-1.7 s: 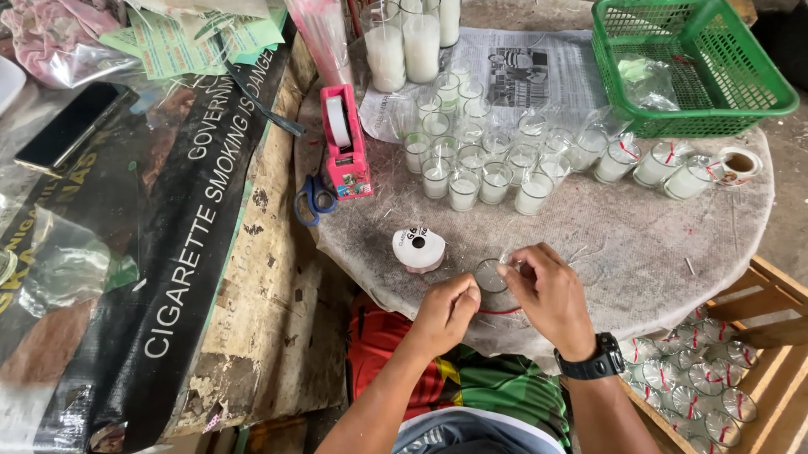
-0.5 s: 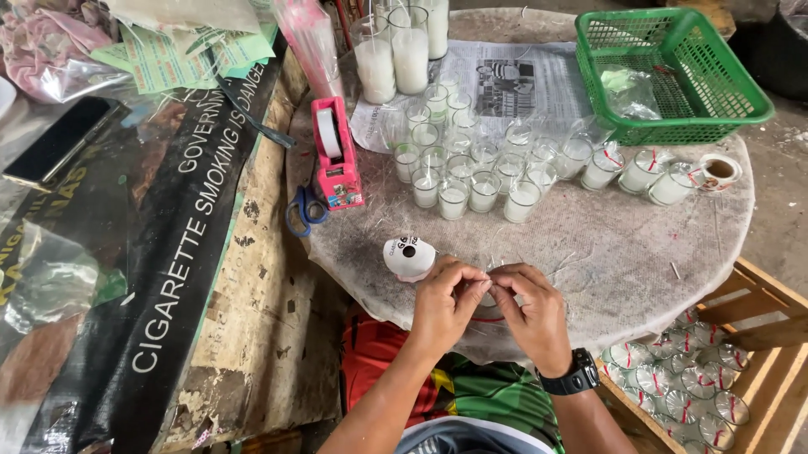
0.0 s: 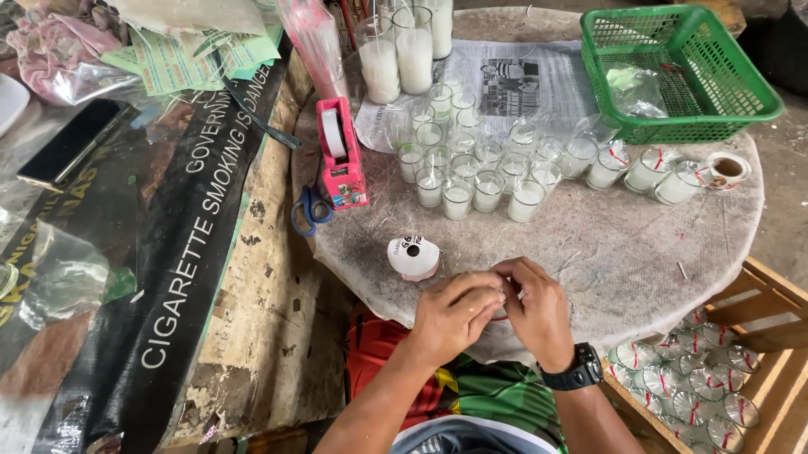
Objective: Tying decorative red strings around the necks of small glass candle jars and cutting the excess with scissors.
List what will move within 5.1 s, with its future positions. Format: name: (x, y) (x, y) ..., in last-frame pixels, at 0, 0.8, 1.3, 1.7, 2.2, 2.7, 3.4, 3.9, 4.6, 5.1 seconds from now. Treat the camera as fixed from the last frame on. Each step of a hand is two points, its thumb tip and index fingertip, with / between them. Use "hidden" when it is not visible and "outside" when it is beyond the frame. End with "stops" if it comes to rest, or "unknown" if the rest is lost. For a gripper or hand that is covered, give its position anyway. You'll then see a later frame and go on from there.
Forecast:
left hand: (503, 301)/(504, 297) (493, 268)/(486, 265) (493, 271)/(484, 284) (490, 274)/(485, 280) (455, 273)/(443, 275) (474, 260)/(462, 260) (482, 259)/(475, 256) (482, 259)/(464, 279) (482, 253)/(474, 266) (493, 296)/(492, 298)
right hand: (500, 275)/(495, 277) (505, 277)/(502, 278) (508, 284)/(504, 276) (502, 288)/(501, 282) (552, 314)/(541, 306) (533, 359)/(522, 357) (507, 308)/(490, 301) (487, 311)/(483, 309) (503, 299)/(497, 302) (507, 275)/(499, 273)

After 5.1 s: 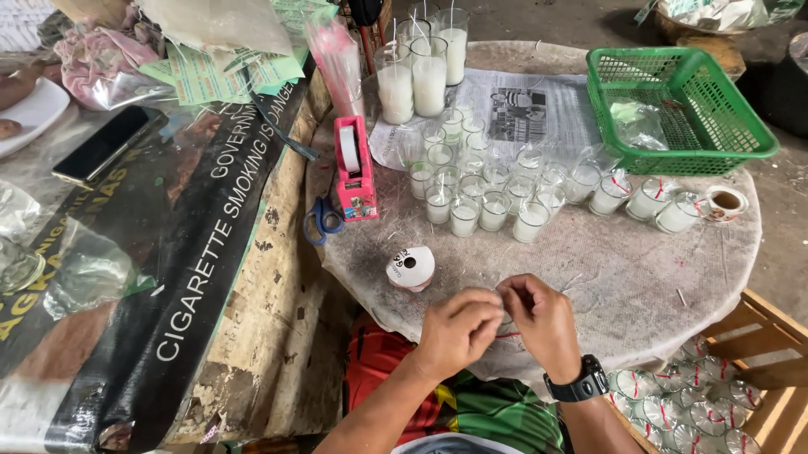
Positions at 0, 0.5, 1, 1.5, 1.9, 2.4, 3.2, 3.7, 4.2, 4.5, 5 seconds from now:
blue-handled scissors: (323, 216) (323, 216) (323, 216) (323, 216) (323, 216) (323, 216) (327, 209) (320, 268) (400, 313) (417, 315) (463, 354)
left hand: (496, 311)/(495, 313) (509, 288)/(506, 285) (506, 293)/(502, 298) (505, 292)/(499, 299) (478, 294)/(468, 288) (479, 273)/(462, 274) (316, 223)/(311, 206) (339, 294)/(326, 264) (417, 350)/(402, 303) (428, 364)/(424, 307) (458, 363)/(468, 378)
right hand: (510, 293)/(503, 290) (518, 301)/(517, 301) (522, 302)/(520, 299) (510, 307)/(515, 305) (539, 337)/(546, 335) (545, 349)/(532, 340) (509, 324)/(498, 316) (521, 302)/(505, 293) (473, 304)/(484, 295) (483, 304)/(485, 308) (523, 276)/(515, 291)

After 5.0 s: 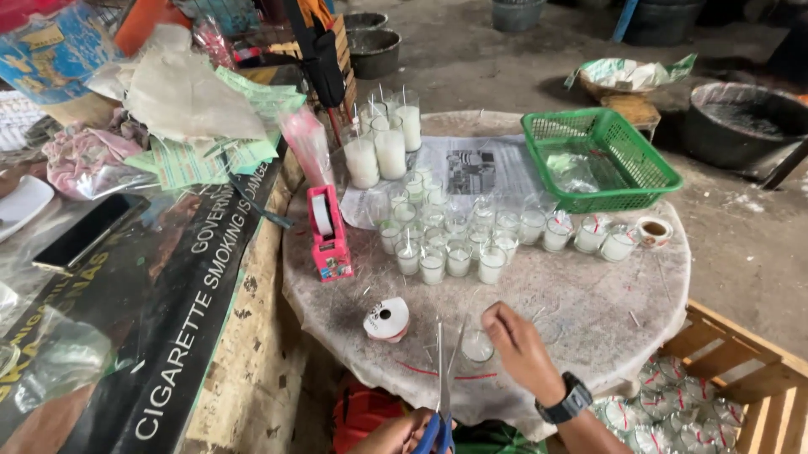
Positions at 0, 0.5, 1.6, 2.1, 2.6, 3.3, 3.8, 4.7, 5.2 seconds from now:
blue-handled scissors: (444, 406) (466, 427) (470, 410) (474, 436) (389, 406) (309, 285) (309, 293) stops
thin red ribbon: (460, 377) (460, 377) (460, 377) (460, 377) (460, 377) (460, 377) (460, 377) (476, 361) (448, 318)
left hand: (442, 417)/(454, 432) outside (464, 445)/(478, 435) (466, 451)/outside outside/(404, 395) (308, 291)/(299, 291) (434, 371)/(430, 367) (464, 369)/(461, 370) (433, 336)/(434, 333)
right hand: (489, 320)/(484, 336) (498, 313)/(501, 339) (510, 332)/(507, 343) (544, 350)/(546, 331) (468, 350)/(482, 316) (477, 358)/(489, 317) (515, 370)/(513, 365) (481, 353)/(483, 318) (479, 354)/(483, 322)

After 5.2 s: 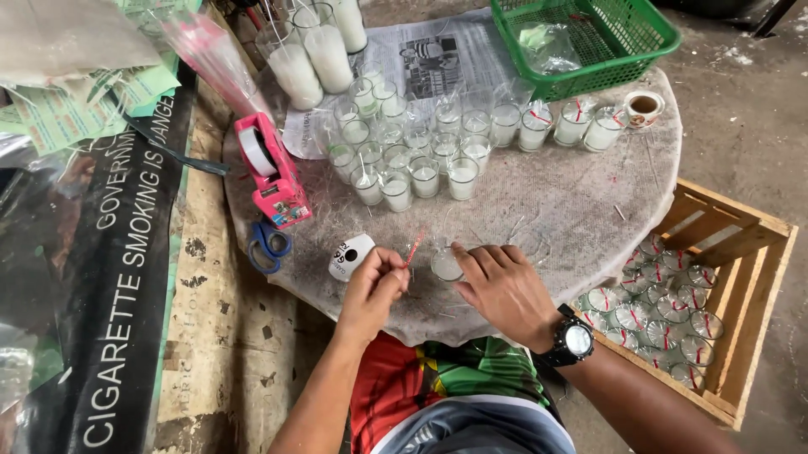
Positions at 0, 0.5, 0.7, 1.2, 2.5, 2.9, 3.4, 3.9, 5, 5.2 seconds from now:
thin red ribbon: (413, 252) (424, 235) (437, 227) (432, 231) (450, 280) (436, 272) (438, 273) (437, 268) (438, 279) (437, 277)
left hand: (402, 271)/(402, 268) (406, 236)/(405, 240) (422, 230)/(419, 229) (422, 231)/(421, 231) (447, 286)/(446, 283) (433, 270)/(430, 273) (436, 269)/(433, 266) (427, 272)/(426, 276) (435, 275)/(431, 282) (433, 278)/(423, 282)
right hand: (454, 282)/(454, 248) (449, 259)/(458, 209) (435, 238)/(428, 210) (452, 226)/(457, 232) (464, 272)/(446, 222) (455, 269)/(449, 264) (454, 275)/(452, 273) (454, 274)/(455, 270) (448, 281)/(447, 282) (447, 276)/(449, 279)

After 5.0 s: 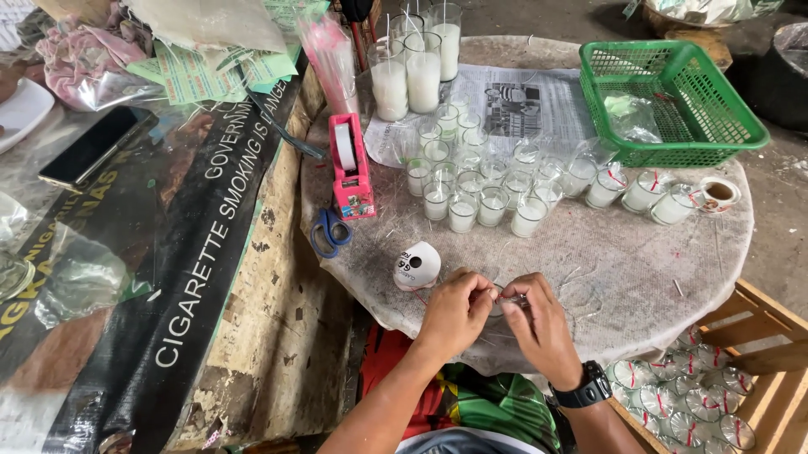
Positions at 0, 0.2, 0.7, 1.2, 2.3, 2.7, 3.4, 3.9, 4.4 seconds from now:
blue-handled scissors: (330, 228) (330, 228) (330, 228) (330, 228) (330, 228) (336, 232) (397, 318) (477, 376) (481, 365)
small wrapped glass candle jar: (495, 301) (495, 301) (495, 301) (497, 299) (492, 288) (494, 280) (502, 279) stops
thin red ribbon: (496, 298) (495, 296) (497, 303) (504, 302) (464, 299) (464, 299) (464, 299) (503, 285) (509, 285)
left hand: (493, 293)/(487, 299) (492, 295)/(480, 297) (488, 313)/(475, 317) (500, 312)/(476, 315) (381, 236)/(375, 231) (335, 225)/(321, 216) (419, 359)/(419, 325) (484, 416)/(488, 410) (495, 405)/(488, 402)
right hand: (511, 300)/(505, 302) (507, 296)/(508, 300) (518, 290)/(515, 282) (506, 291)/(498, 284) (493, 294)/(506, 275) (498, 299)/(510, 268) (509, 299)/(513, 287) (528, 297)/(524, 296) (531, 296)/(526, 294)

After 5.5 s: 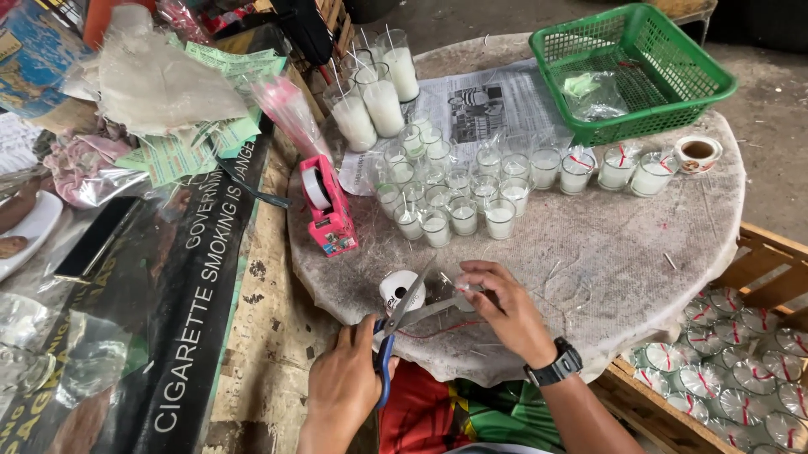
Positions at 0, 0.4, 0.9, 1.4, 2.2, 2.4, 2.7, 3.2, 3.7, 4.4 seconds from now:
blue-handled scissors: (390, 327) (422, 314) (425, 310) (362, 309) (313, 333) (303, 331) (294, 295) (292, 250) (291, 246) hidden
small wrapped glass candle jar: (467, 296) (463, 299) (463, 299) (470, 301) (599, 196) (595, 194) (591, 186) stops
small wrapped glass candle jar: (544, 169) (544, 169) (544, 169) (544, 169) (544, 169) (544, 169) (544, 169) (541, 168) (561, 205) (469, 281)
left hand: (393, 360)/(371, 316) (418, 342)/(399, 302) (421, 338)/(403, 300) (393, 325)/(357, 314) (338, 334)/(320, 313) (328, 326)/(313, 323) (320, 283)/(305, 294) (301, 249)/(293, 254) (327, 254)/(329, 252) (340, 197)/(341, 201)
right hand: (469, 296)/(459, 278) (470, 289)/(455, 291) (467, 287)/(461, 296) (461, 295)/(459, 288) (597, 207)/(621, 171) (598, 206)/(638, 163) (554, 199)/(570, 164) (547, 183)/(551, 166) (581, 204)/(585, 202) (476, 288)/(473, 261)

